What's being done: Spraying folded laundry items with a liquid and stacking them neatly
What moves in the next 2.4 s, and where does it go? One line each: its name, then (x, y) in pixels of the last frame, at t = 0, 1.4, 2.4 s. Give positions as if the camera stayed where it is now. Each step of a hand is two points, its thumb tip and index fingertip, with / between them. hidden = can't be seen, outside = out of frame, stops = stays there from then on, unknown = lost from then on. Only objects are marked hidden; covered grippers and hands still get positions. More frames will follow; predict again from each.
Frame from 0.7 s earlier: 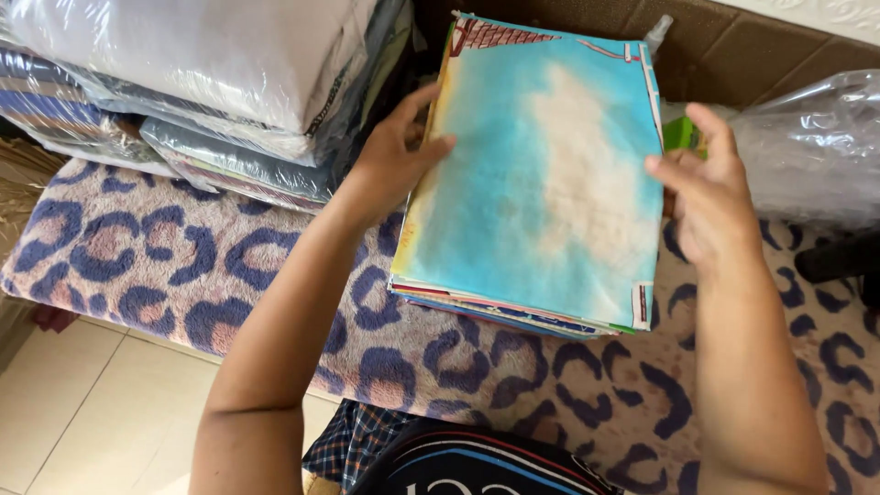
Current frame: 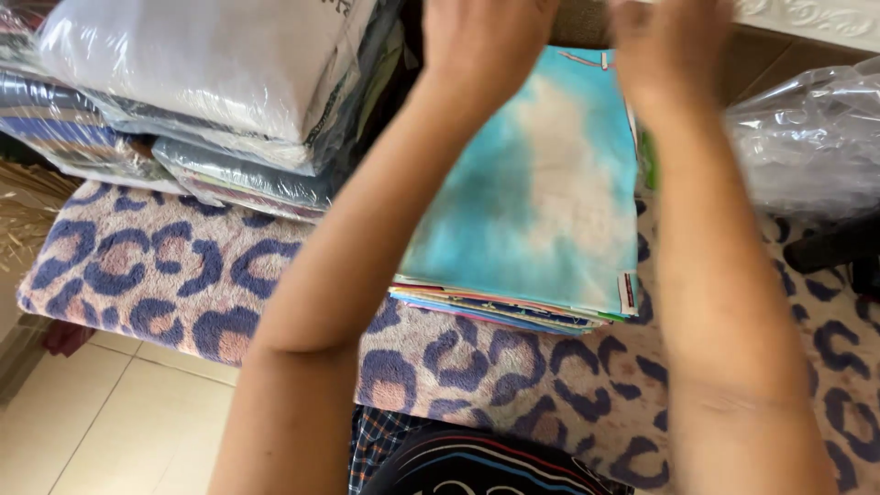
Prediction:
small clear spray bottle: hidden (632, 47) (652, 224)
left hand: (549, 3)/outside (434, 60)/(441, 50) (422, 54)/(459, 67)
right hand: (616, 26)/outside (617, 65)/(648, 39) (602, 200)/(614, 141)

